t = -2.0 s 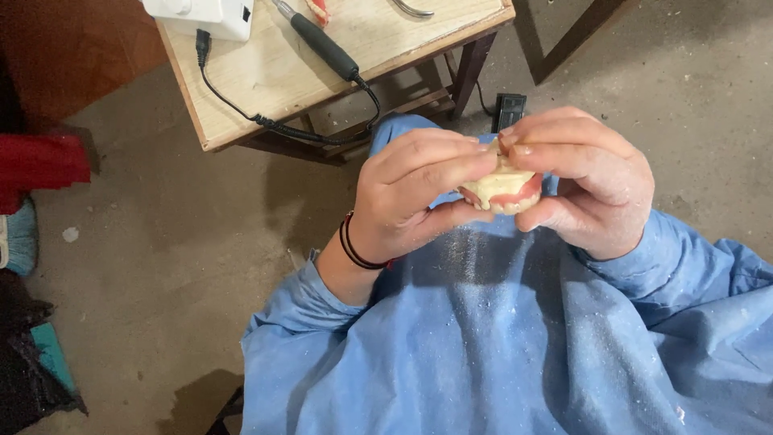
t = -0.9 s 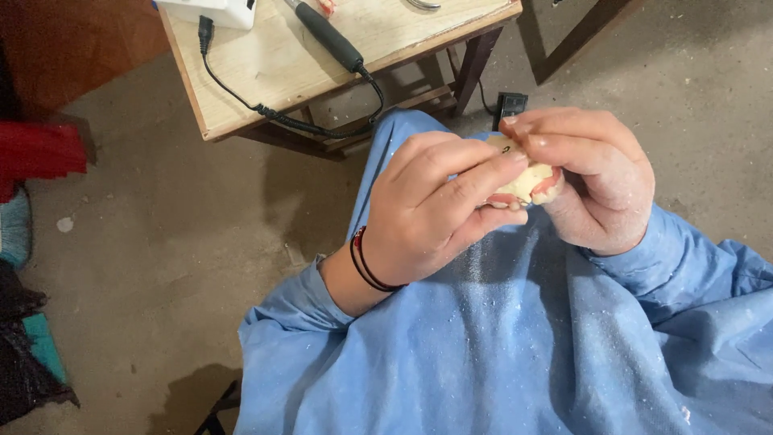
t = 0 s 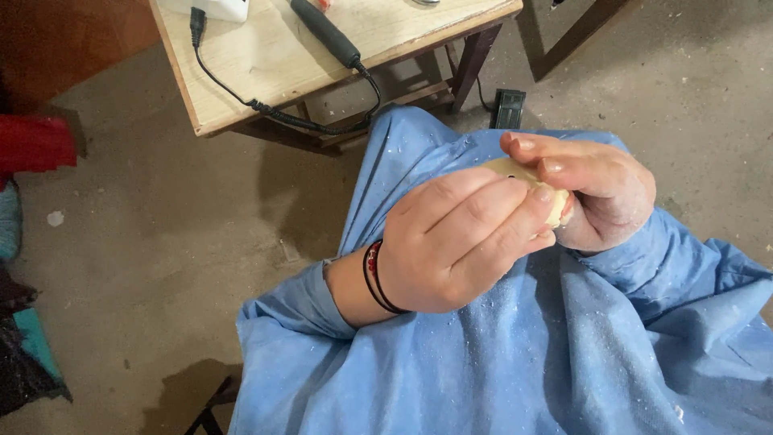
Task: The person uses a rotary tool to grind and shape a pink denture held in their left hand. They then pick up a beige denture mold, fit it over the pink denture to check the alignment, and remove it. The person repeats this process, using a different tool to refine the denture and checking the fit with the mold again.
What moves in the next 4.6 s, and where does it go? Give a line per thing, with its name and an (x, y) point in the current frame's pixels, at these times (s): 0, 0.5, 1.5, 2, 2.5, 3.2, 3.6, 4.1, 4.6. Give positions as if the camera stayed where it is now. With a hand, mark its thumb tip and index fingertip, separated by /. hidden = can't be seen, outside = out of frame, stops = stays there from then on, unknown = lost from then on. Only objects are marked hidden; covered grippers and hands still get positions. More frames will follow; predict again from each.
beige plaster dental mold: (529, 188) (520, 167) (506, 156) (495, 175) (487, 177) (489, 172) (498, 170) (503, 134) (505, 106)
pink denture: (564, 209) (562, 206) (498, 196) (483, 207) (475, 206) (480, 204) (488, 202) (477, 156) (488, 137)
left hand: (552, 234)/(548, 200) (541, 212)/(548, 188) (484, 185)/(473, 150) (468, 189)/(483, 154) (490, 180)/(483, 151) (486, 181)/(480, 150) (480, 201)/(484, 153) (490, 161)/(471, 129) (478, 148)/(487, 86)
right hand: (547, 207)/(548, 172) (549, 203)/(565, 162) (528, 184)/(540, 163) (506, 207)/(518, 180) (496, 208)/(503, 194) (504, 222)/(513, 189) (511, 209)/(514, 172) (504, 184)/(539, 94) (540, 151)/(548, 96)

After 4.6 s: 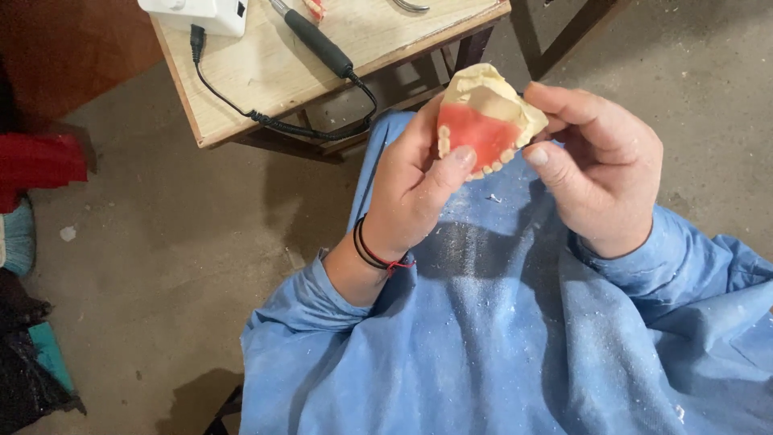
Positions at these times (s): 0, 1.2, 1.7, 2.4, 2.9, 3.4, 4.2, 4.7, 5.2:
beige plaster dental mold: (493, 106) (508, 163) (514, 169) (521, 153) (518, 147) (507, 157) (522, 169) (524, 170) (531, 155)
pink denture: (477, 137) (485, 155) (492, 157) (502, 168) (495, 155) (469, 137) (440, 170) (448, 175) (455, 158)
left hand: (467, 148)/(475, 87) (440, 152)/(505, 131) (474, 190)/(480, 166) (486, 199)/(494, 161) (480, 189)/(488, 158) (453, 178)/(454, 166) (399, 207)/(420, 204) (406, 215)/(426, 203) (415, 200)/(444, 185)
right hand: (530, 149)/(536, 95) (504, 185)/(510, 134) (522, 188)/(515, 148) (506, 212)/(532, 92) (498, 188)/(508, 103) (513, 193)/(508, 105) (566, 205)/(546, 80) (568, 205)/(548, 84) (574, 185)/(548, 69)

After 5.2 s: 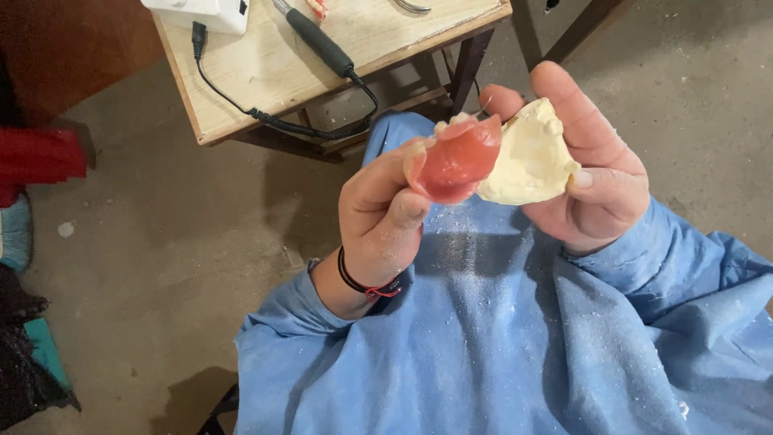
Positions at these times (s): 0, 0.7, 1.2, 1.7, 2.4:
pink denture: (454, 158) (452, 146) (454, 143) (455, 149) (439, 120)
left hand: (413, 199)/(442, 185) (409, 176)/(444, 170) (424, 181)/(446, 176) (419, 188)/(440, 188) (401, 146)/(427, 133)
right hand: (571, 186)/(547, 73) (575, 169)/(546, 68) (564, 164)/(532, 69) (563, 173)/(542, 70) (577, 178)/(516, 106)

